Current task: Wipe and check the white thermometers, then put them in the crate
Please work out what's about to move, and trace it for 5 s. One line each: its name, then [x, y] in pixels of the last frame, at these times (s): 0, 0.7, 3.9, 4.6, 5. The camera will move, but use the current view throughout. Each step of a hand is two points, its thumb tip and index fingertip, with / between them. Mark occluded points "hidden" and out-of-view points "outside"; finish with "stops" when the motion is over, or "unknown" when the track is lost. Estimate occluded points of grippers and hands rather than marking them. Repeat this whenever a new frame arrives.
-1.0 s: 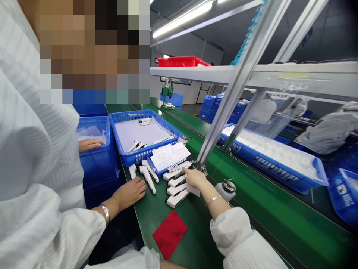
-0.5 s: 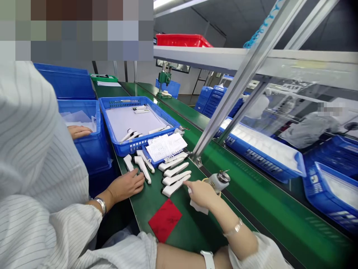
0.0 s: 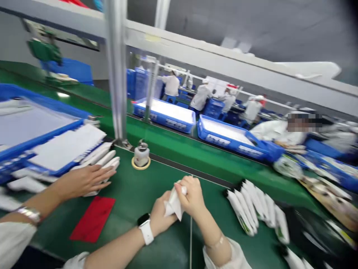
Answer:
white wiping cloth: [175, 203] [175, 197] [183, 186] [188, 198] [188, 198]
left hand: [148, 192]/[151, 189] [171, 214]/[175, 188] [146, 186]/[150, 164] [171, 201]/[170, 187] [162, 184]/[166, 178]
right hand: [175, 183]/[177, 192] [177, 180]/[179, 189] [184, 183]/[182, 179] [170, 201]/[170, 189] [176, 200]/[174, 193]

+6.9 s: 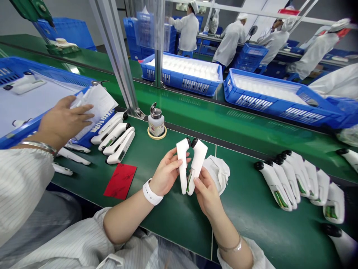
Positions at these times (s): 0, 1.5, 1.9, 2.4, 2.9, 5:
white thermometer: [182, 164] [169, 163] [171, 166] [181, 176] [187, 173] [208, 213]
white thermometer: [196, 166] [181, 182] [199, 177] [202, 180] [200, 180] [215, 237]
left hand: [183, 159]/[181, 149] [182, 159]/[178, 147] [168, 147]/[179, 152] [179, 155]/[191, 162] [172, 150]/[187, 149] [198, 217]/[229, 246]
right hand: [194, 177]/[193, 164] [185, 183]/[180, 173] [194, 177]/[190, 171] [211, 173]/[191, 171] [207, 174]/[203, 164] [215, 198]/[209, 197]

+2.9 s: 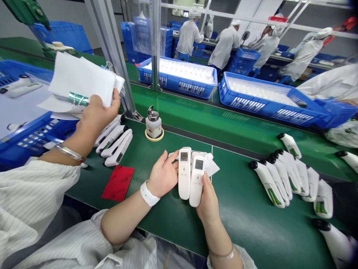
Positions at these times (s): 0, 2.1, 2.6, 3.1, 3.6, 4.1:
white thermometer: [185, 173] [205, 212] outside outside outside outside
white thermometer: [197, 180] [211, 234] outside outside outside outside
left hand: [169, 151]/[184, 150] [195, 216]/[225, 243] unknown
right hand: [203, 174]/[199, 164] [211, 197]/[205, 196] outside outside outside outside

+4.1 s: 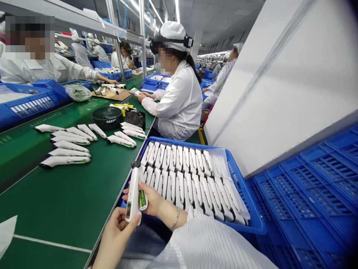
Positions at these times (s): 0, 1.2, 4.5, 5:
white thermometer: [133, 194] [232, 198] hidden hidden
white thermometer: [143, 194] [239, 194] hidden hidden
left hand: [139, 215]/[130, 215] [118, 235]/[124, 225] unknown
right hand: [138, 184]/[128, 191] [238, 195]/[243, 195] outside outside

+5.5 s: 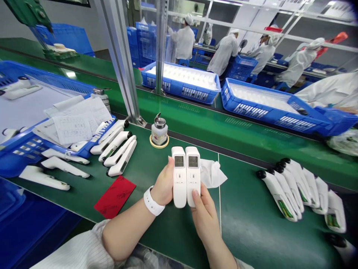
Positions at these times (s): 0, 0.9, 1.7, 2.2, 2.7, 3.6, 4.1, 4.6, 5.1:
white thermometer: [179, 177] [186, 185] [186, 176] [185, 177] [190, 178] [194, 184] [194, 184] [191, 180] [192, 179]
white thermometer: [196, 179] [199, 185] [195, 176] [201, 182] [203, 179] [209, 187] [209, 187] [205, 192] [210, 190]
left hand: [171, 155]/[190, 161] [185, 164]/[200, 169] [192, 171]/[191, 158] [196, 176]/[188, 160] [189, 169]/[190, 156] [192, 177]/[194, 159] [192, 177]/[195, 160] [190, 170]/[189, 156] [190, 172]/[190, 157]

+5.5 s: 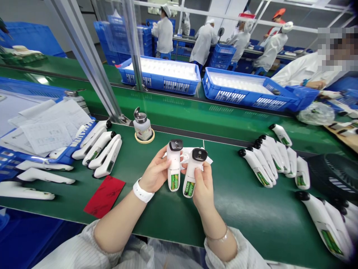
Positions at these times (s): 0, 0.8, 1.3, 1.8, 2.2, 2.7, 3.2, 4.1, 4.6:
white wiping cloth: [208, 160] [208, 160] [208, 160] [208, 160] [185, 154] [134, 117] [165, 157] [164, 168] [170, 185]
white thermometer: [174, 165] [174, 167] [167, 172] [162, 167] [159, 169] [142, 169] [142, 166] [149, 165] [150, 165]
white thermometer: [192, 173] [186, 168] [185, 172] [175, 176] [171, 179] [155, 180] [155, 176] [162, 177] [162, 176]
left hand: [172, 160]/[172, 145] [171, 155]/[176, 151] [168, 154]/[175, 159] [168, 155]/[168, 149] [165, 155]/[168, 147] [145, 154]/[152, 145] [144, 150]/[149, 142] [154, 151]/[153, 144] [154, 149]/[154, 145]
right hand: [197, 167]/[196, 161] [186, 171]/[186, 155] [184, 174]/[184, 155] [175, 179]/[173, 161] [186, 155]/[186, 154] [139, 121]/[136, 119] [170, 156]/[163, 146] [171, 174]/[164, 169] [173, 184]/[164, 180]

